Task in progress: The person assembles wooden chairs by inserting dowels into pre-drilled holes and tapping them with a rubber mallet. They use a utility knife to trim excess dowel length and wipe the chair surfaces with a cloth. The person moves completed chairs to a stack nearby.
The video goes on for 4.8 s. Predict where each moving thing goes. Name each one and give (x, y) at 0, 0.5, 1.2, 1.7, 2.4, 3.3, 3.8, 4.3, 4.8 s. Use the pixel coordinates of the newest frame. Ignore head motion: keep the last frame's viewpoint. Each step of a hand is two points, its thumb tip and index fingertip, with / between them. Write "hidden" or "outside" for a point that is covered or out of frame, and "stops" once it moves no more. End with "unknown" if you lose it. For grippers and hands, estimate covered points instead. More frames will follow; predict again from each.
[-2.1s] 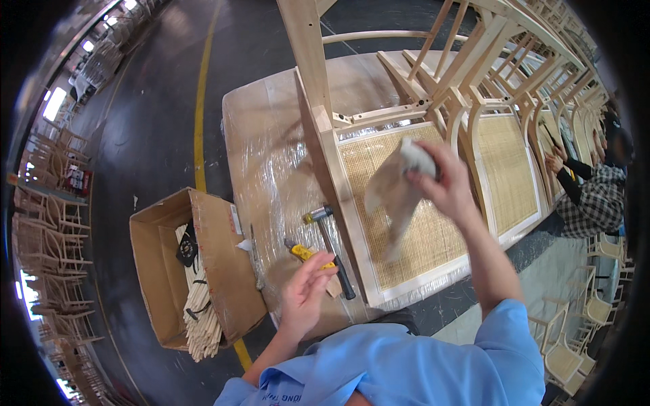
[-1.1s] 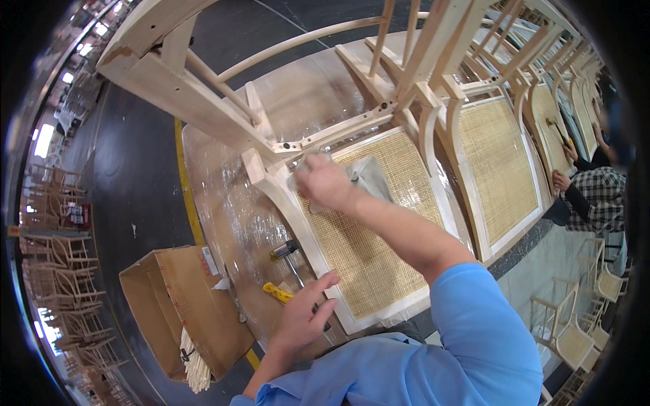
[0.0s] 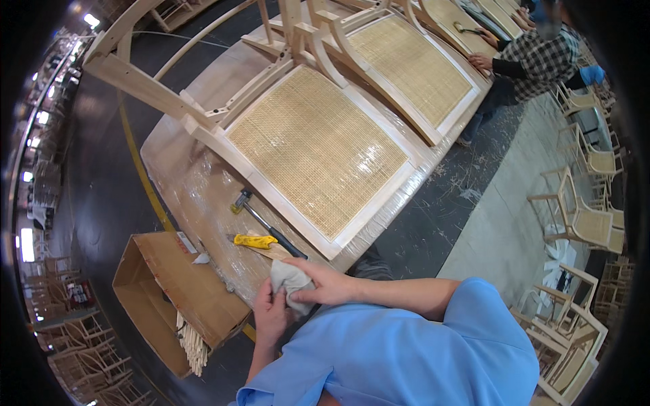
grey wiping cloth: (290, 282) (405, 163) (331, 262) (296, 276) (276, 287) (276, 287) (276, 287) (276, 287) hidden
wooden chair with cane back: (284, 122) (284, 122) (284, 122) (284, 122) (284, 122) (259, 166) (250, 197) hidden hidden
left hand: (282, 289)/(280, 272) (288, 303)/(282, 281) (294, 310)/(284, 291) (282, 285)/(259, 270) (321, 286)/(334, 284) (358, 234)/(359, 231) (389, 281)/(383, 258) unknown
right hand: (294, 295)/(281, 263) (401, 172)/(411, 157) (336, 272)/(326, 255) (308, 279)/(298, 249) (395, 156)/(378, 144) (314, 243)/(289, 250) (324, 291)/(300, 290) outside outside

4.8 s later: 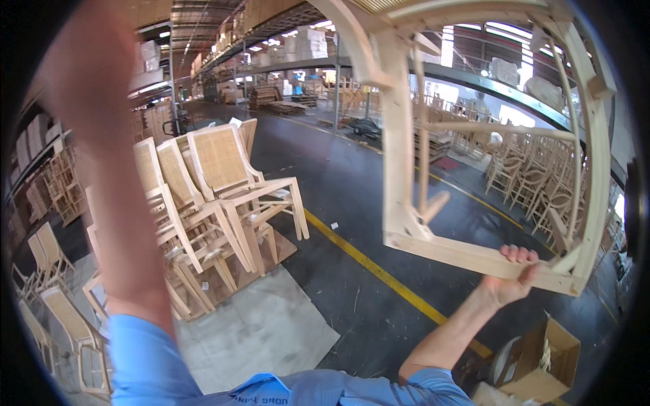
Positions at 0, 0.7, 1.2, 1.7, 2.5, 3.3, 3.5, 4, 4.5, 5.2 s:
wooden chair with cane back: (487, 101) (335, 100) (259, 132) (233, 149) (207, 158) (202, 177) (202, 180) (203, 185) (204, 190) (211, 183)
left hand: (192, 66)/(171, 54) (275, 186)/(254, 178) (216, 210)/(191, 208) (194, 182)/(180, 185) (187, 190)/(184, 200) (181, 200)/(184, 210) (179, 203)/(183, 210) (177, 204)/(182, 207) (173, 201)/(178, 205) (196, 185)/(187, 180)
right hand: (539, 268)/(531, 258) (459, 166)/(477, 143) (399, 172)/(405, 155) (360, 172)/(363, 164) (305, 181)/(307, 177) (288, 185)/(288, 176) (285, 181)/(283, 173) (280, 174)/(276, 170) (274, 169)/(270, 166) (268, 165)/(264, 162)

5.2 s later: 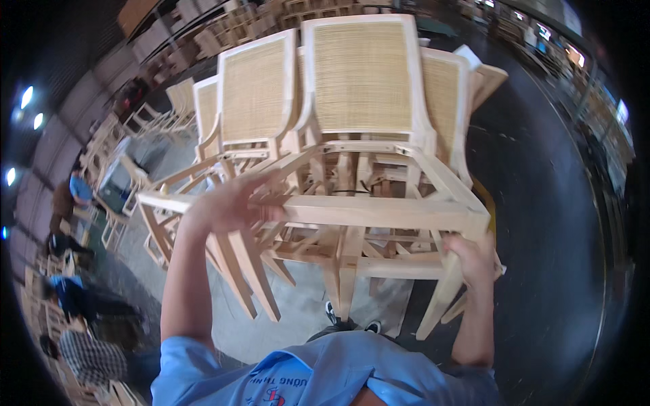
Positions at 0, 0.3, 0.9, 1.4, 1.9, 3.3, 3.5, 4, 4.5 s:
wooden chair with cane back: (364, 140) (332, 135) stops
small white foam pad: (493, 263) (493, 263) (493, 263) (493, 263) (493, 263) (484, 318) (455, 338) (356, 328) (315, 232)
left hand: (271, 210)/(269, 177) (253, 228)/(261, 194) (334, 327)/(341, 318) (432, 369)/(430, 359) (513, 323)/(513, 317) (487, 315)/(482, 314) (456, 345)/(452, 341) (350, 348)/(347, 336) (300, 229)/(299, 224)
right hand: (449, 239)/(449, 217) (409, 228)/(417, 205) (470, 333)/(471, 330) (471, 339)/(470, 340) (495, 281)/(494, 282) (493, 311)/(489, 305) (472, 334)/(465, 325) (439, 322)/(437, 310) (357, 239)/(324, 210)

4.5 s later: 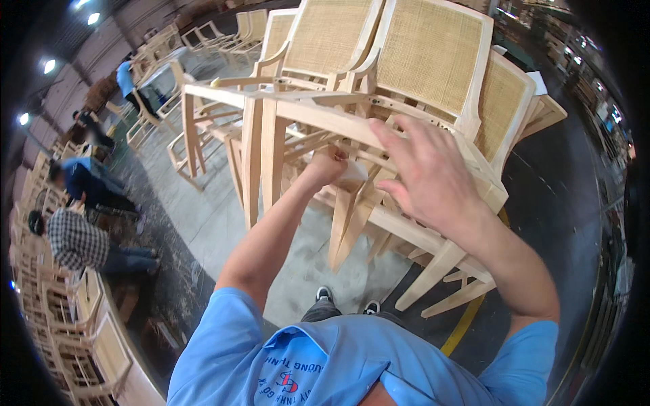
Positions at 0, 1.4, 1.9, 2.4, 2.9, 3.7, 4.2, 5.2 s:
wooden chair with cane back: (414, 104) (417, 109) (420, 112) (421, 108) (424, 113) (341, 61) stops
small white foam pad: (352, 175) (376, 171) (378, 169) (353, 155) hidden hidden hidden hidden
left hand: (342, 162)/(342, 159) (366, 168)/(361, 168) (368, 168)/(365, 167) (295, 188)/(283, 164) (298, 177)/(255, 146) (309, 281)/(289, 269) (293, 361)/(279, 354) (183, 402)/(185, 400)
right hand: (397, 171)/(380, 124) (396, 138)/(370, 105) (401, 159)/(375, 122) (405, 163)/(380, 127) (402, 155)/(374, 112) (408, 284)/(389, 279) (326, 310)/(319, 310) (232, 316)/(237, 316)

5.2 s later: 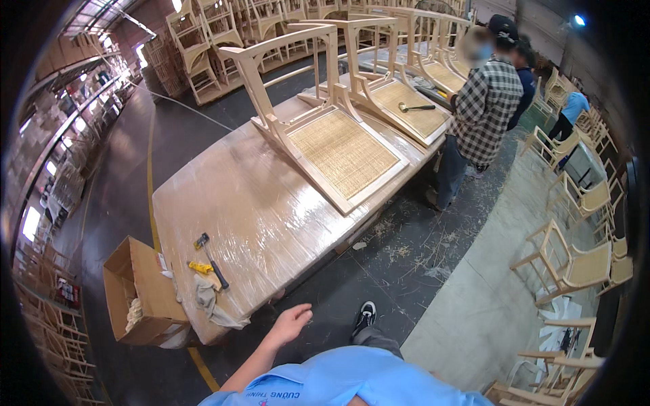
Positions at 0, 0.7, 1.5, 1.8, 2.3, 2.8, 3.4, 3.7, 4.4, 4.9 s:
wooden chair with cane back: (317, 127) (317, 127) (317, 127) (320, 128) (314, 143) (316, 143) (305, 156) (313, 153) stops
left hand: (308, 314)/(308, 306) (272, 176)/(273, 176) (287, 167)/(283, 169) (266, 152)/(253, 153) (271, 137)/(263, 137) (274, 136)/(266, 133) (261, 142)/(255, 141) (271, 170)/(261, 170) (321, 223)/(307, 213) (323, 225)/(309, 215)
right hand: (417, 369)/(415, 373) (415, 203)/(412, 204) (418, 185)/(415, 188) (415, 177)/(412, 178) (411, 180)/(410, 181) (410, 179)/(413, 182) (397, 191)/(398, 194) (398, 195)/(402, 195) stops

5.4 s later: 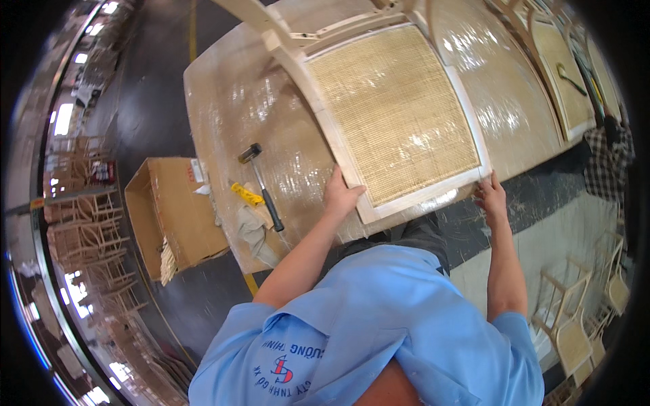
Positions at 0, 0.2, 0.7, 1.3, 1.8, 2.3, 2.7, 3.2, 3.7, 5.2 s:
yellow utility knife: (246, 194) (246, 194) (246, 194) (223, 174) (232, 173) stops
rubber mallet with black handle: (262, 186) (262, 186) (262, 186) (259, 174) (342, 227) (402, 235) (418, 230) (413, 244) (401, 207) (383, 227)
small wooden block: (260, 211) (260, 211) (260, 211) (260, 211) (262, 208) (262, 195) (311, 162) (332, 137) (330, 142) (363, 191)
left hand: (362, 186)/(347, 164) (364, 182)/(345, 161) (265, 210)/(253, 199) (237, 185)/(236, 172) (264, 186)/(242, 186) (275, 194)/(250, 174) (312, 151)/(285, 123) (348, 136)/(335, 107) (353, 142)/(340, 112) (374, 185)/(368, 157)
right hand: (481, 175)/(489, 168) (484, 179)/(492, 170) (409, 176)/(404, 173) (277, 202)/(284, 189) (345, 251)/(355, 249) (391, 263)/(394, 261) (417, 258)/(418, 257) (409, 270)/(411, 264) (401, 246)/(406, 220) (405, 250)/(408, 230)

